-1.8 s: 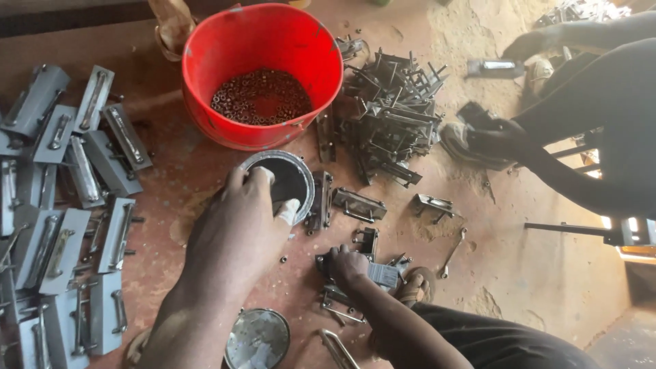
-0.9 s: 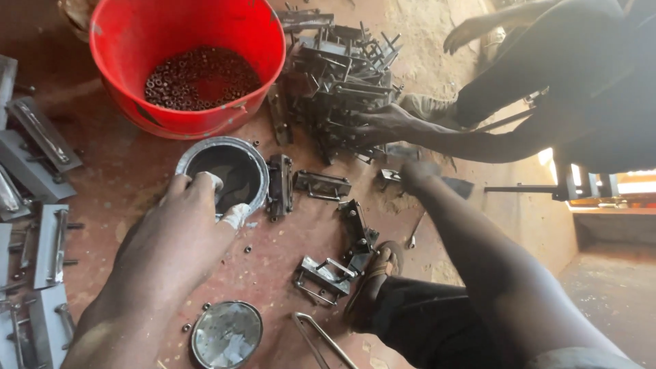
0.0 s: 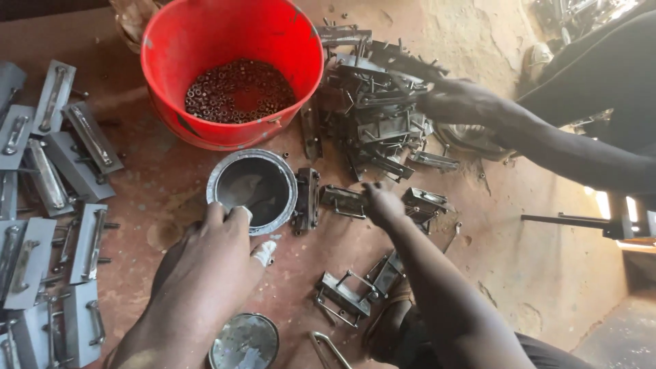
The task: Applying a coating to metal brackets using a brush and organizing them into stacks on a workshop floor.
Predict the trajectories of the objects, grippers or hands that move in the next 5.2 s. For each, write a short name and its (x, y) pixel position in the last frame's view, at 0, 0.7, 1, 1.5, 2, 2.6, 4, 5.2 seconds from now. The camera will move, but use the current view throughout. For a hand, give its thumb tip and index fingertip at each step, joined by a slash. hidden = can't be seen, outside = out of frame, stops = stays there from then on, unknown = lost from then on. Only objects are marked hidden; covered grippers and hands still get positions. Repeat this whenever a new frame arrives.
paintbrush coated in grey paint: hidden (391, 255) (375, 259) (397, 276) (351, 273) (376, 317) (349, 301) (350, 293)
metal angle bracket with holes: (344, 201) (331, 219) (337, 220) (303, 247) (266, 247) (319, 310) (271, 267) (267, 272)
U-shaped metal handle with bolts: hidden hidden hidden (324, 248) (319, 210) (348, 257) (312, 236) hidden
thin metal latch strip with bolts: hidden hidden hidden (315, 273) (273, 272) (285, 314) hidden (257, 301)
left hand: (267, 248)/(240, 237) (275, 251)/(245, 238) (269, 234)/(255, 215) (276, 206)/(275, 194) (246, 160)/(256, 178) (260, 166)/(279, 182) (233, 165)/(248, 166) (221, 153)/(244, 186)
right hand: (364, 196)/(363, 184) (336, 226)/(348, 220) (343, 211)/(347, 220) (334, 212)/(329, 203) (310, 201)/(301, 201) (330, 219)/(330, 211) (277, 203)/(269, 180) (287, 207)/(278, 185)

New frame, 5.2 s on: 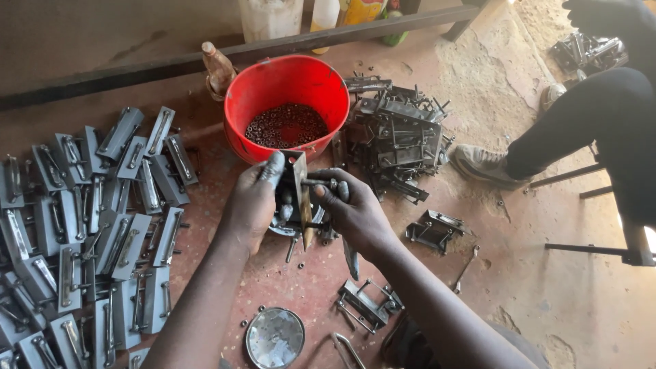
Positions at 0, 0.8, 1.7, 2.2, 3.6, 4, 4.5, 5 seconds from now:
paintbrush coated in grey paint: (351, 246) (350, 239) (356, 231) (355, 226) (352, 231) (353, 231) (347, 234) (351, 229)
metal angle bracket with holes: (300, 199) (303, 193) (317, 179) (324, 171) (317, 180) (321, 176) (308, 186) (320, 174)
U-shaped metal handle with bolts: hidden (332, 199) (337, 191) (344, 184) (338, 190) (341, 189) (331, 197) (339, 186)
thin metal latch strip with bolts: (292, 245) (289, 241) (289, 239) (282, 233) hidden (280, 237) (277, 244) (279, 235)
left hand: (277, 156)/(288, 178) (292, 163)/(296, 168) (297, 178)/(302, 178) (316, 193)/(322, 186) (297, 180)/(298, 194) (304, 189)/(307, 192) (293, 183)/(296, 202) (298, 186)/(301, 185)
right hand: (313, 187)/(309, 176) (315, 180)/(310, 169) (340, 165)/(333, 158) (350, 159)/(341, 149) (344, 162)/(334, 155) (348, 161)/(340, 154) (335, 168)/(326, 161) (346, 158)/(337, 149)

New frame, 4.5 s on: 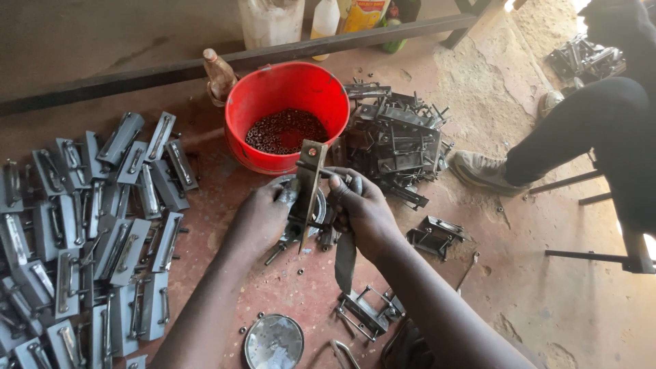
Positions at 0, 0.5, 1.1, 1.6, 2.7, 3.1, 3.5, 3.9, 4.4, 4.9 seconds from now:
paintbrush coated in grey paint: (345, 243) (350, 237) (350, 239) (351, 236) (354, 234) (350, 238) (352, 236) stops
metal angle bracket with holes: (306, 195) (318, 182) (311, 185) (317, 182) (319, 180) (314, 182) (315, 180) (319, 172) (322, 168) (315, 180)
U-shaped metal handle with bolts: (330, 205) (337, 195) (335, 198) (337, 194) (339, 192) (334, 196) (337, 195) (341, 192) (345, 191) (342, 196)
thin metal latch strip with bolts: (276, 253) (277, 244) (283, 242) (284, 243) (285, 243) (283, 247) (285, 246) (285, 242) (287, 240) (290, 245)
left hand: (291, 192)/(295, 211) (296, 195)/(299, 193) (289, 192)/(294, 207) (297, 187)/(302, 191) (296, 187)/(300, 204) (295, 190)/(298, 191) (303, 198)/(305, 200) (295, 189)/(297, 190) (299, 188)/(301, 191) (299, 188)/(302, 204)
right hand: (333, 177)/(324, 170) (345, 167)/(335, 157) (340, 172)/(330, 162) (344, 168)/(334, 159) (348, 168)/(338, 157) (341, 169)/(331, 159) (344, 167)/(334, 158) (350, 164)/(339, 154) (354, 159)/(341, 148) (347, 166)/(334, 156)

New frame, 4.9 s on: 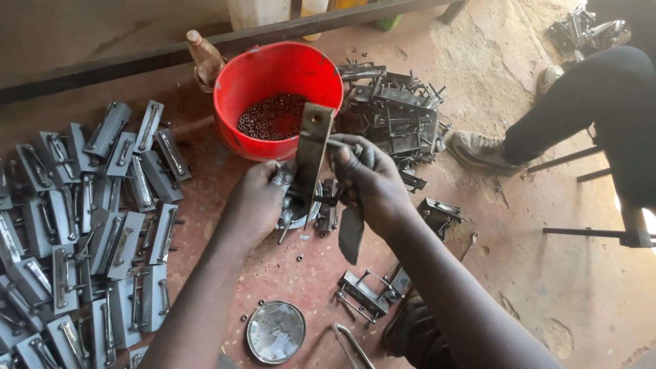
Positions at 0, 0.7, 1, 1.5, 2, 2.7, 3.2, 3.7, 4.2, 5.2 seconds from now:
paintbrush coated in grey paint: (352, 217) (367, 205) (365, 214) (363, 229) (397, 240) (313, 207) (305, 218) (303, 217) (298, 217) (315, 211)
metal angle bracket with holes: (310, 163) (334, 137) (333, 151) (305, 195) (183, 150) (261, 171) (255, 168) (260, 169) (261, 168) (249, 217)
U-shaped metal handle with bolts: (337, 178) (360, 161) (360, 172) (341, 194) (356, 223) (229, 306) stops
thin metal latch strip with bolts: (285, 231) (302, 205) (291, 234) (308, 272) (256, 216) (275, 244) (265, 239) (267, 243) (269, 244) (281, 227)
left hand: (294, 172)/(297, 189) (250, 121)/(234, 121) (298, 176)/(303, 145) (334, 154)/(339, 177) (179, 137)/(192, 138) (265, 148)/(265, 176) (254, 156)/(253, 180) (256, 162)/(256, 182) (260, 158)/(260, 182) (250, 224)/(239, 225)
right hand: (342, 147)/(328, 137) (370, 132)/(356, 120) (373, 136)/(353, 124) (328, 163)/(319, 166) (328, 196)/(323, 192) (286, 211)/(282, 200) (287, 223)/(280, 217) (288, 225)/(283, 217) (280, 225)/(278, 209) (298, 221)/(302, 201)

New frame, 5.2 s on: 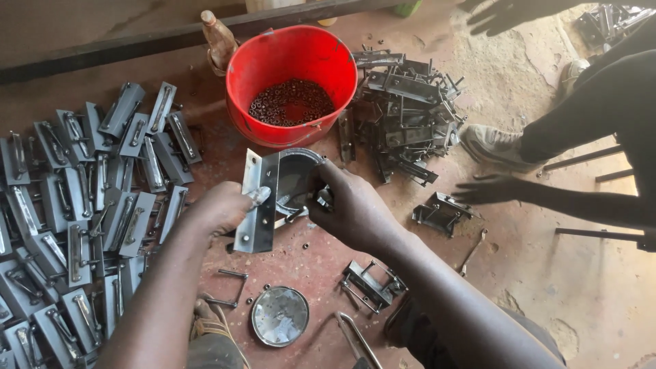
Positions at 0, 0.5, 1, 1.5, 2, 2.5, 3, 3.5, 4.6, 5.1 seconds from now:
paintbrush coated in grey paint: (324, 199) (299, 221) (285, 252) (335, 238) (332, 261) (345, 247) (358, 232) (352, 210) (288, 184) (297, 165)
metal angle bracket with holes: (257, 202) (234, 195) (248, 187) (247, 205) (240, 202) (234, 188) (284, 185) (307, 154) (218, 103) (223, 102)
thin metal latch strip with bolts: (290, 213) (257, 220) (244, 238) (250, 253) (244, 260) (249, 234) stops
left hand: (258, 210)/(248, 210) (247, 177)/(249, 196) (258, 175)/(269, 186) (242, 209)/(256, 209) (224, 198)/(244, 204) (231, 176)/(220, 163) (276, 192)/(285, 181) (282, 167)/(280, 172) (194, 118)/(214, 120) (202, 121)/(218, 120)
right hand: (307, 208)/(311, 188) (283, 246)/(282, 229) (259, 266)/(261, 247) (265, 262)/(267, 259) (273, 282)/(265, 283) (325, 166)/(334, 127) (314, 160)/(318, 153) (353, 140)/(348, 143) (283, 180)/(287, 171) (308, 165)/(304, 154)

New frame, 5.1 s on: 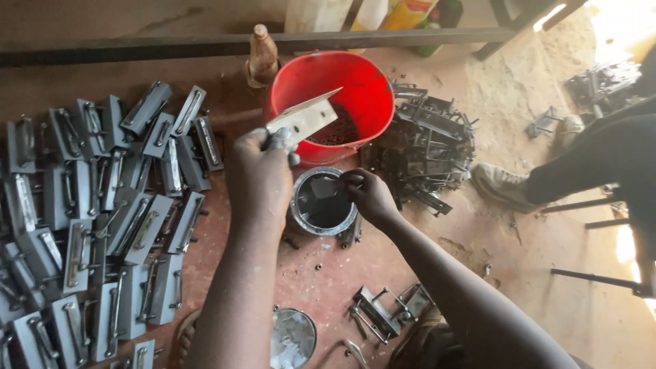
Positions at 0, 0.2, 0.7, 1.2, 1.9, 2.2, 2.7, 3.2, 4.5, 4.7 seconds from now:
paintbrush coated in grey paint: (334, 187) (342, 189) (399, 176) (373, 158) (403, 158) (427, 143) (389, 129) (399, 131) (420, 130) (456, 120)
metal angle bracket with holes: (304, 119) (301, 123) (323, 141) (354, 162) (337, 156) (332, 155) (347, 154) (361, 155) (352, 151) (347, 148)
left hand: (282, 135)/(293, 136) (282, 141)/(290, 140) (284, 144)/(300, 143) (320, 162)/(320, 164) (298, 160)/(301, 170) (299, 161)/(301, 164) (318, 157)/(326, 163) (325, 166)/(329, 169) (321, 172)/(318, 175) (315, 167)/(310, 170)
right hand: (346, 188)/(341, 176) (359, 178)/(360, 178) (443, 156)/(421, 172) (409, 139)/(403, 145) (434, 140)/(437, 147) (462, 128)/(461, 135) (426, 136)/(423, 120) (432, 138)/(431, 122) (452, 126)/(444, 126) (486, 125)/(481, 123)

